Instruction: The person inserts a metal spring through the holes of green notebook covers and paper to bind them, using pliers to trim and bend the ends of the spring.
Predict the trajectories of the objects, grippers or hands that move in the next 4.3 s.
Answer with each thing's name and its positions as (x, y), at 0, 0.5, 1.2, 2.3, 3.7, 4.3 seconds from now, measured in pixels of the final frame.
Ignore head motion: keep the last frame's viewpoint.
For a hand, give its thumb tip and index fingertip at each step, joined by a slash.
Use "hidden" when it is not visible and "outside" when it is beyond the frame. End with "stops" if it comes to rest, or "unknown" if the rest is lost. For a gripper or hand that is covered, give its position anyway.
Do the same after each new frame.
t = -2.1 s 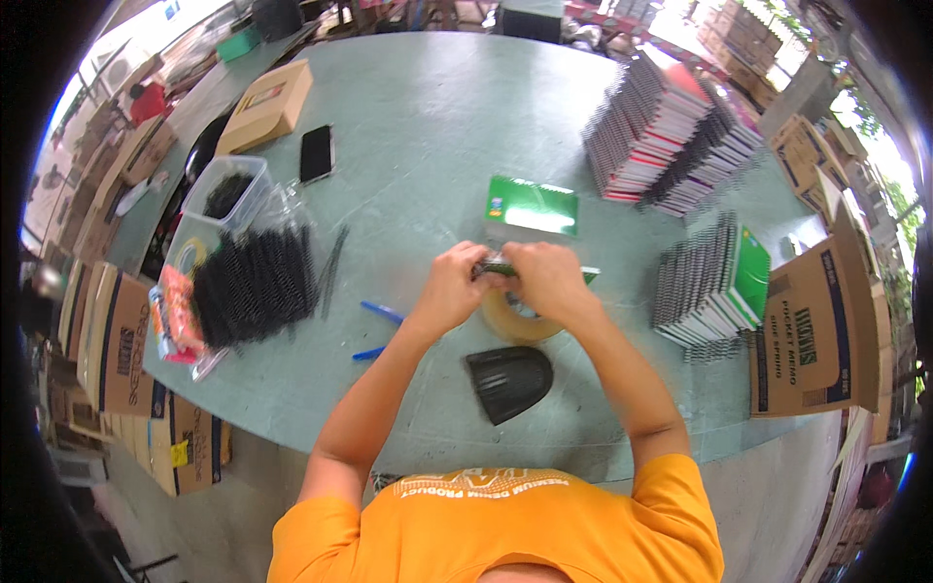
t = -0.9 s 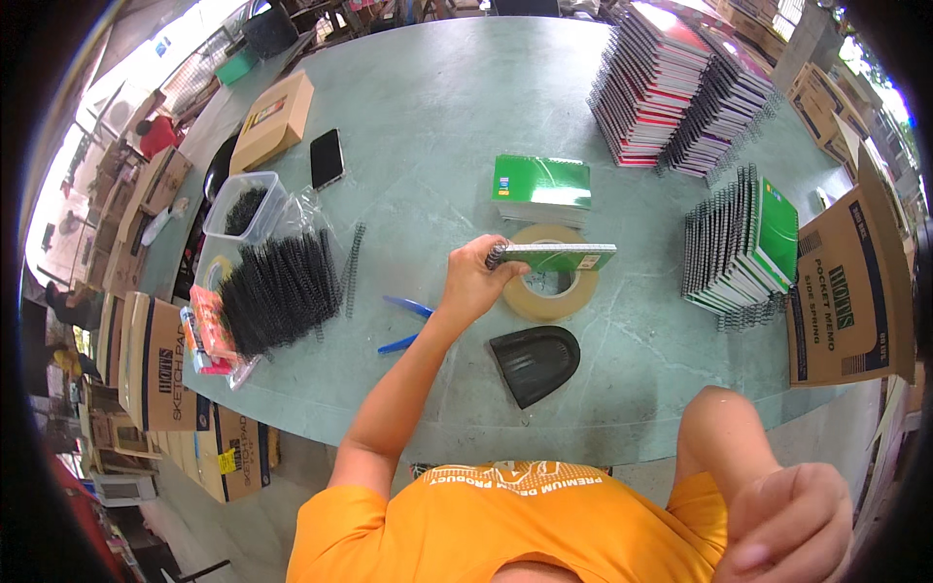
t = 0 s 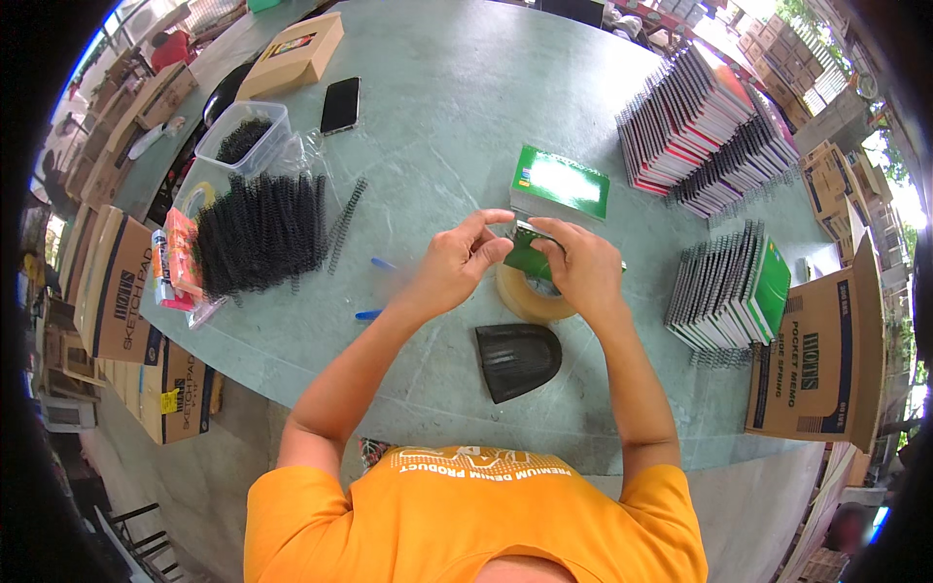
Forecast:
black rubber pad: (518, 360) (518, 360) (518, 360) (515, 284) (557, 297) (514, 352)
black spiral spring: (474, 197) (492, 243) (494, 229) (481, 205) (541, 233) (540, 233)
left hand: (504, 244)/(507, 225) (499, 233)/(496, 234) (496, 243)/(491, 229) (493, 254)/(515, 228) (553, 271)/(576, 243) (595, 282)/(608, 272)
right hand: (538, 244)/(537, 232) (529, 248)/(533, 236) (512, 243)/(515, 224) (565, 273)/(566, 250) (562, 275)/(556, 244) (569, 278)/(562, 274)

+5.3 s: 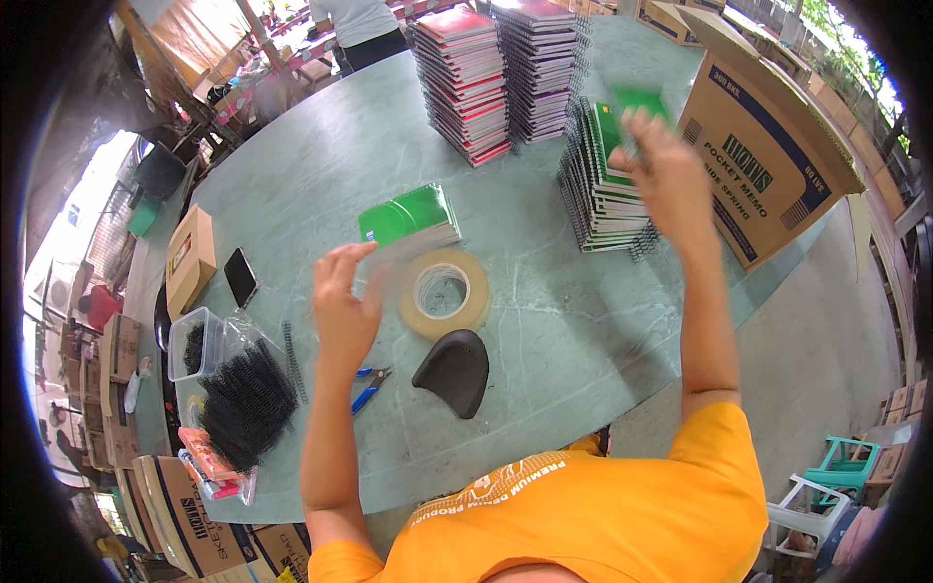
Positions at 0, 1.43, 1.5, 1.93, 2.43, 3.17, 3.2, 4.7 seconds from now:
green notebook: (639, 120) (633, 141) stops
green notebook: (404, 216) (431, 278) (430, 275) (435, 274) (437, 273) (436, 275) (434, 277) (430, 285)
black spiral spring: hidden (302, 347) (299, 337) (351, 297) (360, 298) (353, 293) (349, 302) (366, 288)
left hand: (382, 265)/(366, 246) (299, 353)/(290, 356) (306, 345)/(299, 347) (373, 307)/(372, 300) (373, 297)/(373, 301) (392, 304)/(373, 300) (410, 321)/(391, 312) (416, 333)/(406, 305)
right hand: (623, 155)/(623, 117) (422, 283)/(423, 272) (418, 284)/(416, 272) (399, 279)/(395, 275) (404, 280)/(394, 277) (384, 284)/(381, 275) (383, 285)/(380, 277) (432, 286)/(417, 273)

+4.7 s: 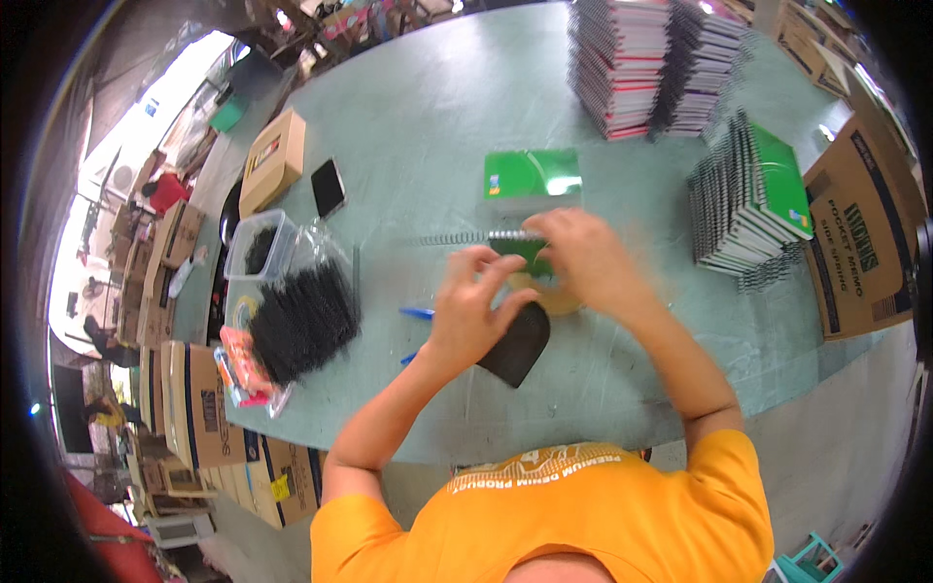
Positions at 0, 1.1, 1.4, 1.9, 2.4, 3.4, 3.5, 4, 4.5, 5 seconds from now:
green notebook: (539, 252) (550, 264) (551, 260) (543, 270) (544, 267) (560, 260) (562, 257) (570, 269) (558, 266) (560, 265)
black rubber pad: (515, 344) (515, 344) (515, 344) (515, 344) (504, 353) (509, 296) (520, 327) (527, 331) (547, 325) (547, 364)
black spiral spring: (474, 238) (461, 275) (453, 271) (441, 258) (457, 280) (465, 254) (486, 241) (491, 260) (519, 248) (521, 249)
left hand: (515, 300)/(515, 268) outside (518, 306)/(506, 262) (503, 272)/(494, 257) (523, 335)/(511, 311) (499, 290)/(510, 259) (499, 294)/(510, 264) (523, 292)/(536, 271) (544, 280)/(559, 261) (574, 297)/(573, 271)
right hand: (545, 255)/(534, 237) (517, 268)/(519, 256) (521, 266)/(523, 256) (519, 265)/(519, 253) (516, 267)/(525, 255) (569, 265)/(565, 244) (573, 257)/(568, 237) (570, 277)/(570, 258) (576, 286)/(566, 263) (578, 274)/(563, 250)

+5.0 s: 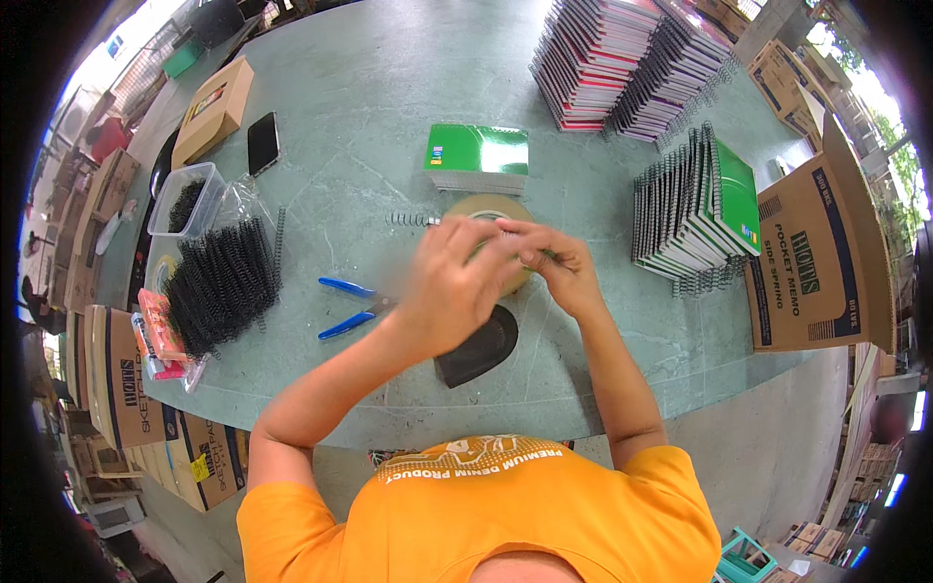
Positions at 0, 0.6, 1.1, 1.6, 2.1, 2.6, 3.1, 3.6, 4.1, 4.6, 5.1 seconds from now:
green notebook: (499, 245) (497, 250) (486, 248) (542, 218) (738, 196) (732, 187) stops
green notebook: (477, 149) (477, 149) (477, 149) (477, 149) (477, 149) (477, 149) (468, 167) (491, 258) (484, 232) (491, 222) (492, 223)
black spiral spring: (459, 224) (479, 232) (473, 230) (586, 245) (722, 200) hidden hidden hidden hidden hidden hidden
black spiral spring: hidden hidden hidden hidden hidden hidden hidden hidden (300, 208) (341, 214) (410, 222)
black spiral spring: hidden hidden hidden hidden hidden hidden hidden hidden hidden (364, 344) (351, 398)
left hand: (511, 280)/(513, 252) (530, 254)/(531, 229) (535, 259)/(545, 245) (539, 308)/(551, 267) (507, 306)/(519, 276) (501, 322)/(508, 298) (393, 249)/(386, 225) (451, 255)/(453, 230) (310, 220)/(297, 212) (357, 227)/(351, 208) (430, 229)/(420, 219)
right hand: (515, 257)/(502, 230) (532, 264)/(529, 253) (534, 261)/(534, 246) (561, 231)/(576, 198) (754, 204)/(753, 189) (583, 143)/(586, 107) (478, 187)/(469, 167) (471, 247)/(468, 207) (469, 222)/(461, 213) (475, 221)/(449, 200) (484, 230)/(449, 202)

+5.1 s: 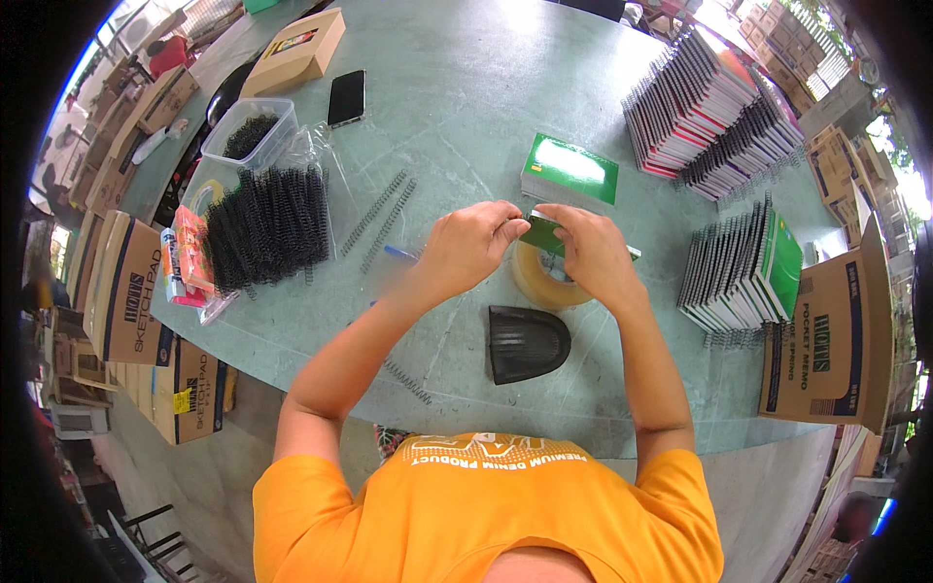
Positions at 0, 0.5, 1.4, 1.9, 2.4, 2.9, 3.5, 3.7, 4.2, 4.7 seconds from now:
black rubber pad: (526, 343) (526, 343) (526, 343) (526, 343) (526, 343) (526, 343) (528, 351) (517, 353) (523, 234) (519, 217)
black spiral spring: (503, 216) (504, 205) (486, 196) (487, 200) (468, 202) (472, 197) (470, 199) (472, 198) (469, 197) (491, 201)
left hand: (522, 229)/(512, 217) (503, 236)/(504, 209) (520, 227)/(529, 194) (514, 215)/(511, 198) (518, 207)/(513, 199) (517, 214)/(509, 195) (520, 350)/(545, 311) (515, 338)/(547, 297) (502, 203)/(522, 171) (507, 213)/(513, 182)
right hand: (566, 243)/(542, 208) (531, 220)/(534, 199) (559, 236)/(557, 216) (539, 219)/(543, 205) (554, 230)/(547, 209) (537, 209)/(540, 197) (538, 207)/(546, 198) (541, 209)/(547, 201) (574, 247)/(575, 221) (580, 248)/(579, 229)

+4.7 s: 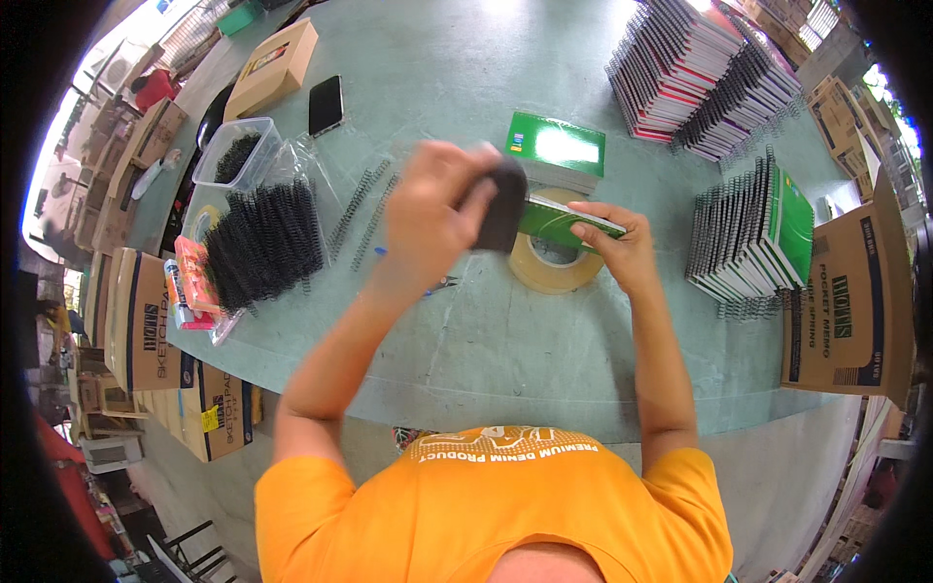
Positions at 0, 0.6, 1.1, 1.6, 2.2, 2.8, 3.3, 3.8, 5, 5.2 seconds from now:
green notebook: (566, 224) (560, 223) (555, 218) (552, 220) (549, 223) (547, 227) (547, 230) (548, 229) (546, 225) (555, 227)
black rubber pad: (493, 206) (506, 329) (487, 334) stops
blue-handled pliers: (415, 275) (415, 275) (423, 279) (497, 204) (502, 199) (514, 189) (499, 210) (498, 212) (427, 267) (408, 264)
black spiral spring: (474, 189) (491, 186) (482, 183) (488, 188) (487, 172) (495, 201) (471, 187) (490, 192) (479, 181) (485, 184)
left hand: (485, 201)/(486, 168) (517, 294)/(530, 267) (391, 295)/(417, 264) (474, 227)/(471, 195) (480, 220)/(473, 193) (504, 210)/(502, 177) (480, 228)/(468, 206) (477, 231)/(465, 207) (434, 292)/(410, 269) (458, 280)/(442, 253)
right hand: (572, 228)/(569, 208) (578, 227)/(576, 208) (536, 209)/(547, 198) (537, 209)/(544, 203) (540, 208)/(553, 199) (532, 217)/(547, 221) (530, 213)/(547, 209) (532, 214)/(541, 205) (568, 229)/(573, 212) (574, 233)/(573, 214)

